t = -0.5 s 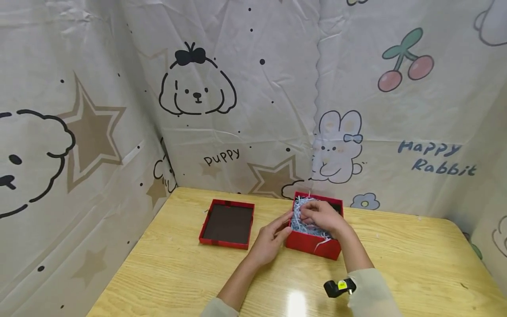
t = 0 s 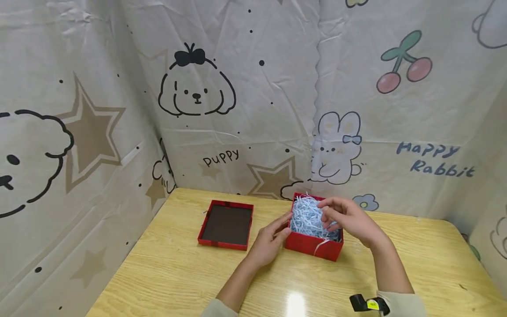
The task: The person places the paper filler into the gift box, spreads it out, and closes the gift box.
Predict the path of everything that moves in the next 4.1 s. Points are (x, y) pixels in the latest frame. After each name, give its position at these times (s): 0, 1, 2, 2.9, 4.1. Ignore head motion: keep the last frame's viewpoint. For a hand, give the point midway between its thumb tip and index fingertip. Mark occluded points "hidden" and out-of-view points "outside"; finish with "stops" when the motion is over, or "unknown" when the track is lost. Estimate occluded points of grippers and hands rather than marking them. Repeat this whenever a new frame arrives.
left hand: (290, 219) (290, 219) (290, 219) (280, 213) (205, 224)
right hand: (317, 207) (295, 217) (311, 196) (302, 205) (247, 232)

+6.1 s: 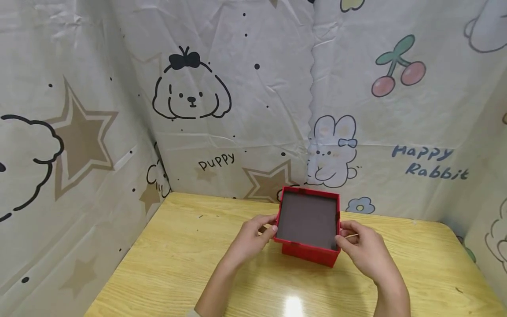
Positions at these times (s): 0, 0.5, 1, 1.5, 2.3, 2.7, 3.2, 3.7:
red gift box lid with ribbon bow: (308, 219) (313, 221) (317, 210) (324, 212) (317, 217) (315, 218) (314, 221) (310, 221)
left hand: (277, 220) (282, 221) (282, 213) (288, 219) (291, 222) (290, 221) (290, 223) (287, 225)
right hand: (333, 230) (339, 228) (349, 208) (350, 213) (335, 231) (333, 232) (331, 234) (327, 231)

